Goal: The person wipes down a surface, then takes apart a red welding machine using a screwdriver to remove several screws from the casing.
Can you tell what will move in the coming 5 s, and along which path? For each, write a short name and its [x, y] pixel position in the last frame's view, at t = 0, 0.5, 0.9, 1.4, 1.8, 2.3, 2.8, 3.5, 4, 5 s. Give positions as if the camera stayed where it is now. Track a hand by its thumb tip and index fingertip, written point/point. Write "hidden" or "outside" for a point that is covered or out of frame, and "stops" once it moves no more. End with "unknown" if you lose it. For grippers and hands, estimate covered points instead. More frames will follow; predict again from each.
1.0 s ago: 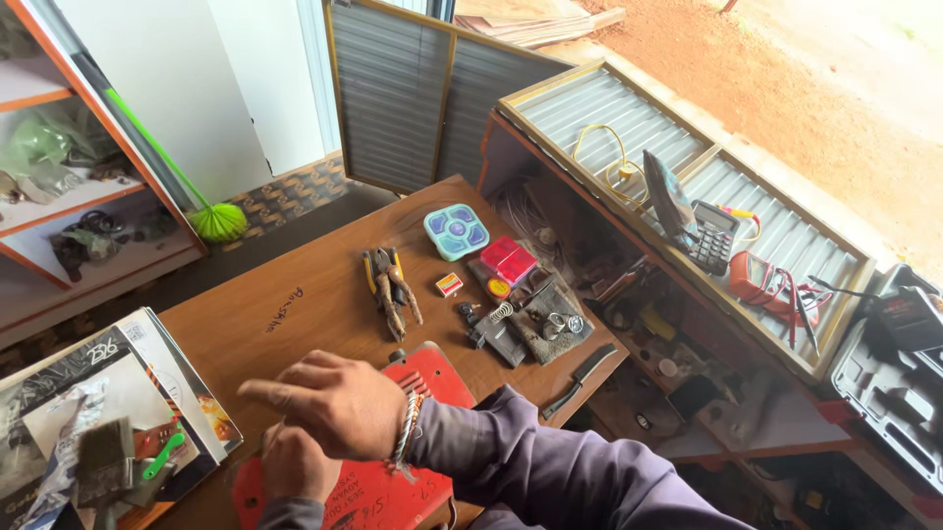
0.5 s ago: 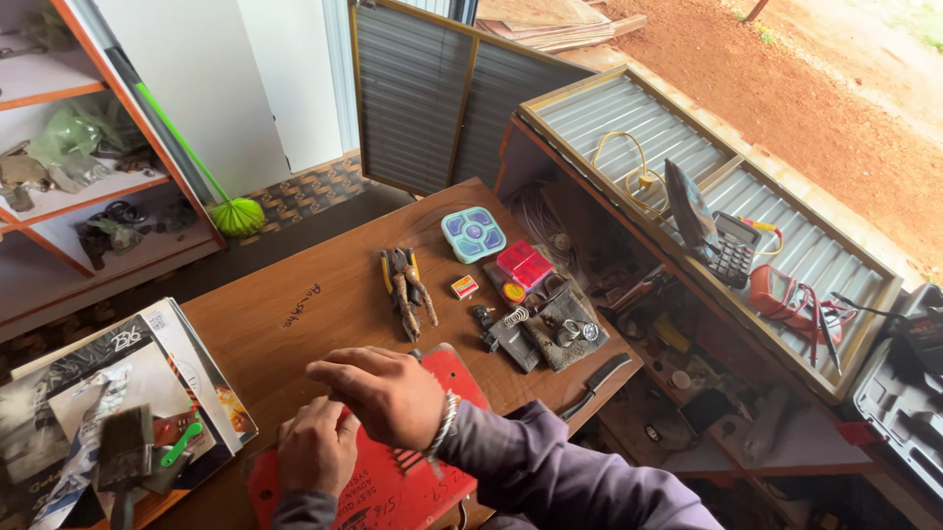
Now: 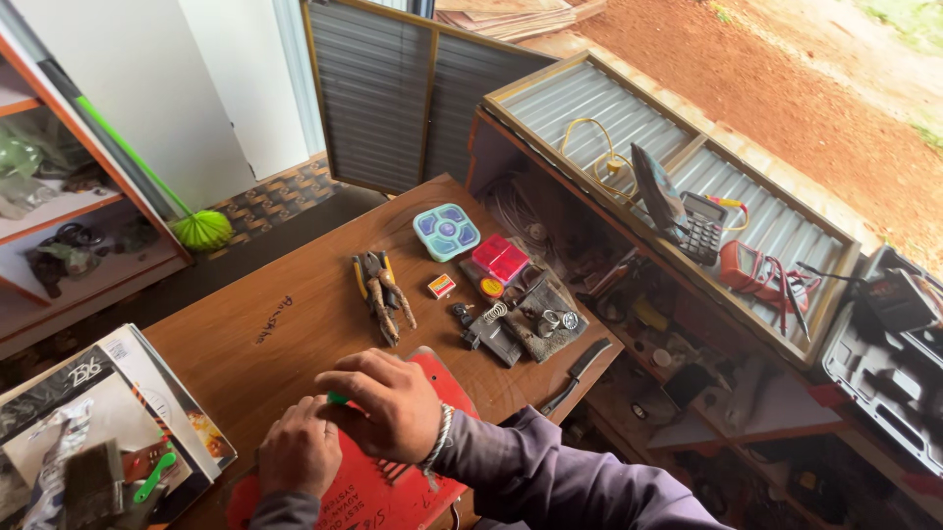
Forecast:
red welding machine: [368, 464] [376, 467] [377, 458] [377, 455] [378, 458] [370, 476] [366, 485] [378, 475] [371, 470] [357, 466]
green-handled screwdriver: [337, 399] [378, 391] [435, 343] [444, 363] [452, 370] [470, 382] [526, 376] [612, 346] [593, 354] [560, 367]
small round metal socket: [550, 319] [550, 319] [550, 319] [550, 319] [550, 319] [550, 319] [550, 319] [550, 319] [551, 335] [541, 375]
left hand: [331, 416]/[323, 406] [346, 409]/[333, 408] [341, 405]/[331, 416] [337, 396]/[323, 416] [339, 414]/[322, 430] [337, 402]/[322, 413] [335, 410]/[308, 432] [334, 413]/[321, 424] [326, 407]/[314, 431] [315, 404]/[303, 422]
right hand: [324, 414]/[319, 380] [384, 398]/[389, 365] [445, 337]/[458, 312] [456, 359]/[467, 333] [462, 362]/[472, 338] [474, 377]/[486, 353] [528, 375]/[537, 351] [621, 303]/[610, 302] [551, 347]/[556, 321] [546, 375]/[554, 361]

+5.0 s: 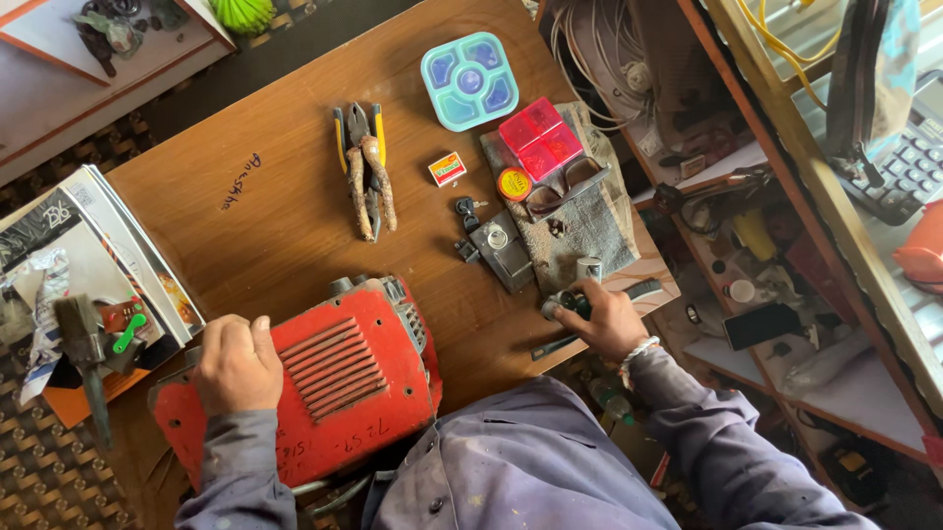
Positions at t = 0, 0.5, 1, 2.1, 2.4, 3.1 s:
red welding machine: [302, 392] [303, 396] [308, 402] [286, 452] [286, 452] [286, 427]
green-handled screwdriver: [578, 305] [576, 325] hidden [471, 429] [464, 416] [450, 393]
left hand: [263, 316]/[252, 333] [264, 329]/[259, 340] [272, 325]/[259, 341] [441, 403]/[439, 428] [403, 407]/[389, 413] [206, 497]/[214, 459]
right hand: [555, 313]/[574, 294] [555, 342]/[566, 297] [555, 274]/[559, 267] [457, 450]/[446, 418] [521, 319]/[545, 316] [432, 443]/[428, 353]

